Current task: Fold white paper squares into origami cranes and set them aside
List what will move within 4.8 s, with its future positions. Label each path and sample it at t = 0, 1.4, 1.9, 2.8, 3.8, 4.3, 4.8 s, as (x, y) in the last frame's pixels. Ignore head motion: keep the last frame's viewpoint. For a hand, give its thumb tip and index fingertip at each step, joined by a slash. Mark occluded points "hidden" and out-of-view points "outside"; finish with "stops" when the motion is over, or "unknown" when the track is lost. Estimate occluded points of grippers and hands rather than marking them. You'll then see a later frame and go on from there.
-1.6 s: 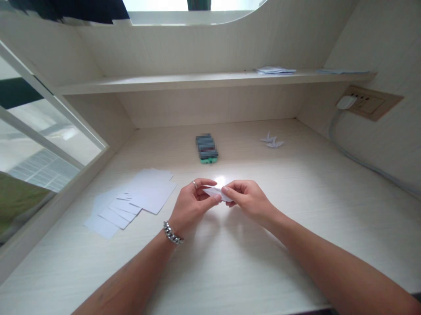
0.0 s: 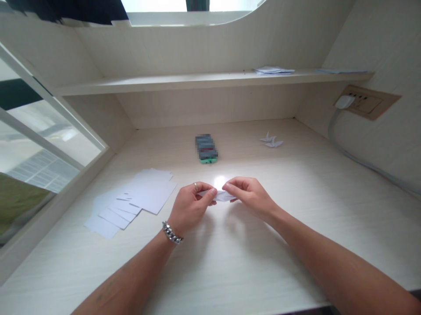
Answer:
partly folded white origami paper: (221, 196) (220, 196) (220, 213) (219, 191) (218, 190) (219, 193) (222, 189)
left hand: (219, 191)/(217, 194) (219, 191)/(218, 195) (217, 208)/(218, 215) (206, 184)/(206, 189) (222, 192)/(220, 197) (219, 194)/(219, 202) (220, 193)/(216, 193)
right hand: (223, 187)/(222, 194) (225, 191)/(223, 197) (226, 205)/(225, 210) (227, 188)/(227, 193) (222, 190)/(221, 192) (222, 194)/(221, 195) (223, 189)/(223, 191)

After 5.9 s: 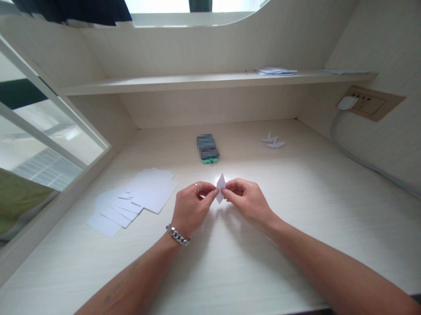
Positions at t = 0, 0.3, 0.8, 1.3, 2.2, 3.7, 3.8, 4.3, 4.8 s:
partly folded white origami paper: (221, 188) (221, 187) (220, 186) (223, 182) (225, 182) (219, 194) (219, 195) (221, 198) (221, 199)
left hand: (219, 191)/(216, 191) (219, 192)/(217, 192) (220, 191)/(219, 190) (219, 193)/(226, 189) (223, 193)/(222, 189) (223, 191)/(221, 195) (223, 191)/(221, 195) (225, 194)/(223, 199) (226, 195)/(222, 199)
right hand: (222, 191)/(221, 192) (222, 191)/(221, 192) (221, 192)/(218, 191) (222, 189)/(218, 185) (225, 185)/(225, 184) (220, 189)/(220, 194) (220, 190)/(220, 193) (223, 186)/(223, 189) (225, 184)/(224, 189)

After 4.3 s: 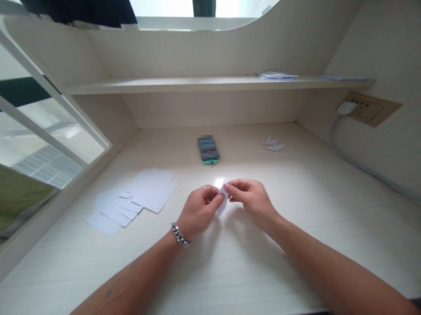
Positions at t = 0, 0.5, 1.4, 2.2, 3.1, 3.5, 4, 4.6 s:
partly folded white origami paper: (222, 199) (222, 199) (222, 197) (222, 189) (224, 191) (225, 194) (224, 202) (221, 202)
left hand: (226, 195)/(224, 200) (226, 195)/(223, 200) (219, 201)/(220, 204) (216, 194)/(216, 197) (220, 197)/(222, 198) (220, 197)/(224, 197) (226, 201)/(225, 205) (228, 197)/(225, 200)
right hand: (225, 187)/(224, 189) (226, 185)/(225, 190) (229, 197)/(226, 201) (228, 188)/(229, 186) (239, 180)/(240, 179) (227, 196)/(226, 193) (229, 191)/(227, 193) (226, 188)/(223, 189)

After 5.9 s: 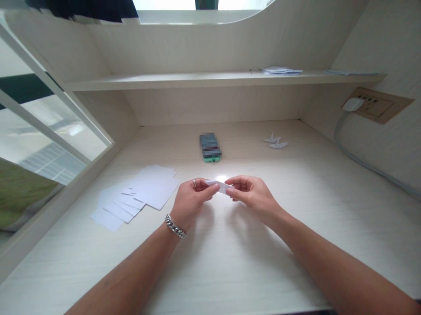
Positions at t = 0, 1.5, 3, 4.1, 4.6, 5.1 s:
left hand: (222, 186)/(217, 188) (202, 168)/(202, 177) (228, 194)/(222, 188) (223, 192)/(223, 189) (225, 193)/(221, 188) (227, 193)/(223, 189)
right hand: (224, 190)/(226, 188) (218, 197)/(224, 205) (225, 191)/(226, 189) (225, 192)/(227, 188) (225, 194)/(230, 186) (224, 191)/(233, 190)

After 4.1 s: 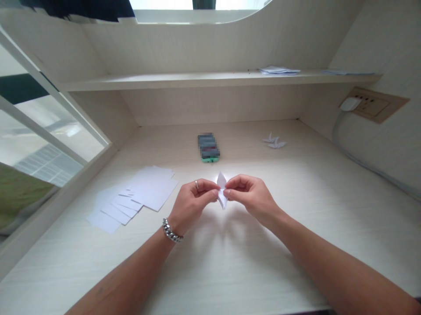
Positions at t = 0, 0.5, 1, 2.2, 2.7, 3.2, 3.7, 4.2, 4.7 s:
left hand: (222, 193)/(221, 190) (224, 193)/(220, 189) (225, 194)/(221, 190) (227, 195)/(216, 189) (226, 194)/(215, 186) (225, 192)/(212, 184) (222, 191)/(215, 186) (223, 191)/(217, 182) (225, 195)/(221, 192)

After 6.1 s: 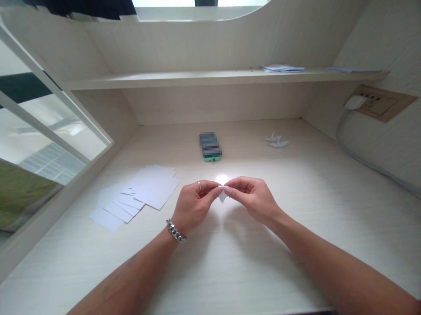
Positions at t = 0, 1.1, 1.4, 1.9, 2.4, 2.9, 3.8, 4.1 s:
partly folded white origami paper: (223, 193) (222, 196) (223, 195) (223, 195) (222, 191) (224, 189) (219, 185) (218, 185)
left hand: (224, 189)/(223, 191) (224, 190)/(223, 192) (225, 193)/(223, 191) (227, 191)/(225, 191) (227, 192)/(224, 194) (224, 191)/(224, 195) (222, 190)/(215, 189) (222, 190)/(216, 188)

